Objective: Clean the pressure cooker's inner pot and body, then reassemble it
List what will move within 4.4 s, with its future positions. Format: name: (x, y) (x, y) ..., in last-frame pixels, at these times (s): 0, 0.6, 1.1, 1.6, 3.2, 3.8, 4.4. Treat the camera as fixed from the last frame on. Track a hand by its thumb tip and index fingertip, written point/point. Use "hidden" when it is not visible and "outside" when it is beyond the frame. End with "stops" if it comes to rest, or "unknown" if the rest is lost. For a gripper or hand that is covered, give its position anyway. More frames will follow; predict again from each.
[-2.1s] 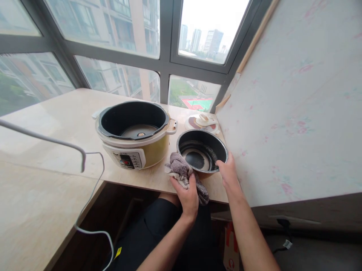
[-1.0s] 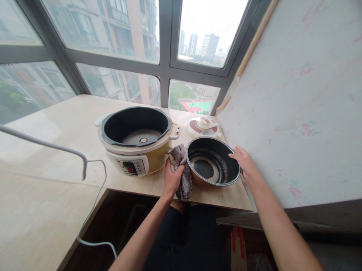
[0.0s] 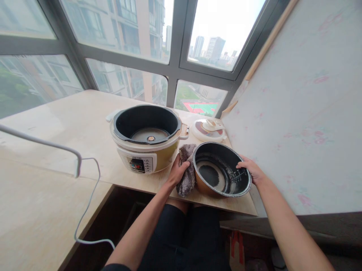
grey-purple cleaning cloth: (187, 169) (190, 172) (186, 167) (186, 167) (192, 155) (191, 173) (193, 189)
left hand: (188, 161)/(187, 151) (192, 172)/(183, 164) (187, 159)/(186, 150) (186, 167)/(180, 160) (196, 145)/(195, 145) (188, 165)/(186, 157) (192, 183)/(185, 173)
right hand: (236, 166)/(229, 156) (235, 183)/(238, 174) (235, 167)/(229, 156) (233, 180)/(243, 169) (243, 171)/(237, 154) (241, 168)/(237, 157) (247, 167)/(248, 164)

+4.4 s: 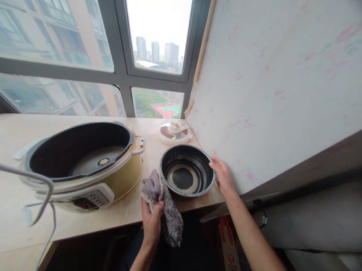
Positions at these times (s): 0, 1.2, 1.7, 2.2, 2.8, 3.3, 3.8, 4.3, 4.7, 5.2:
grey-purple cleaning cloth: (163, 205) (167, 202) (154, 219) (57, 236) (82, 154) (106, 154) (104, 156) (98, 165) (105, 152) (105, 152)
black-lined copper-coloured inner pot: (188, 172) (193, 164) stops
left hand: (160, 198)/(153, 189) (162, 194)/(158, 183) (146, 211)/(140, 194) (30, 232)/(30, 199) (89, 140)/(90, 133) (113, 155)/(119, 148) (111, 169)/(122, 172) (90, 173)/(103, 174) (93, 160)/(103, 150) (102, 154)/(103, 148)
right hand: (209, 162)/(211, 158) (204, 170)/(208, 162) (191, 199)/(196, 173) (157, 189)/(153, 158) (128, 139)/(123, 129) (130, 139)/(128, 131) (130, 139)/(126, 132) (128, 138)/(125, 132) (126, 139)/(124, 133) (125, 140)/(122, 134)

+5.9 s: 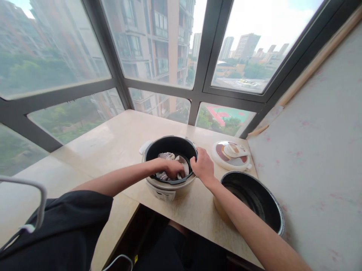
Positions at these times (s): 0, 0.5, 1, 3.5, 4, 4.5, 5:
grey-purple cleaning cloth: (170, 164) (164, 160) hidden (182, 164) (185, 160) stops
left hand: (172, 177)/(181, 183) (160, 171)/(163, 175) unknown
right hand: (195, 157)/(195, 149) (196, 157)/(196, 149) (197, 155)/(197, 149) (197, 157)/(197, 149) (197, 157)/(197, 149) (197, 155)/(197, 150) (202, 149)/(198, 152)

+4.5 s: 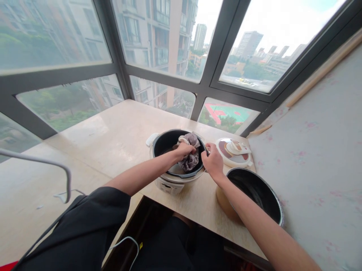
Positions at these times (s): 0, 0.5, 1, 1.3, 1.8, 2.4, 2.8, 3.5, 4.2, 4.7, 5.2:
grey-purple cleaning cloth: (193, 155) (195, 156) (181, 164) (176, 160) (186, 145) (199, 153) (189, 163) (178, 145) (144, 125) (151, 134) hidden
right hand: (205, 150)/(205, 145) (212, 144)/(206, 147) (206, 149)/(205, 147) (205, 149)/(205, 147) (205, 149)/(205, 147) (210, 149)/(208, 149) stops

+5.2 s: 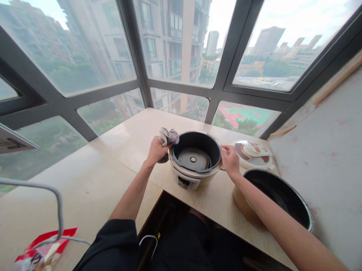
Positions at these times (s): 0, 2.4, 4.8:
grey-purple cleaning cloth: hidden (229, 164) (246, 147)
right hand: (223, 150)/(221, 147) (230, 161)/(238, 147) (237, 141)/(242, 138)

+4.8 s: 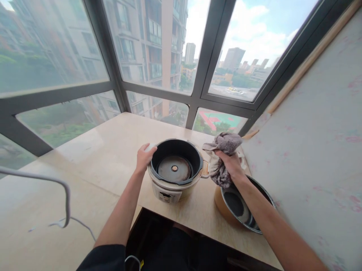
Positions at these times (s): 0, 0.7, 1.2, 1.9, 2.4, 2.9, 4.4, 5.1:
grey-purple cleaning cloth: (222, 154) (169, 153) (174, 177) (179, 160) (174, 163) (174, 178) (186, 203) (160, 199)
left hand: (155, 147)/(151, 144) (154, 147)/(151, 144) (155, 147)/(149, 143) (155, 147)/(151, 144) (155, 147)/(151, 144) (155, 147)/(151, 144) (156, 147)/(151, 143) (161, 229)/(149, 204)
right hand: (214, 149)/(219, 145) (163, 155)/(170, 145) (175, 184)/(170, 181) (181, 161)/(177, 155) (177, 166)/(174, 157) (169, 180)/(162, 175) (182, 206)/(188, 191) (163, 204)/(167, 185)

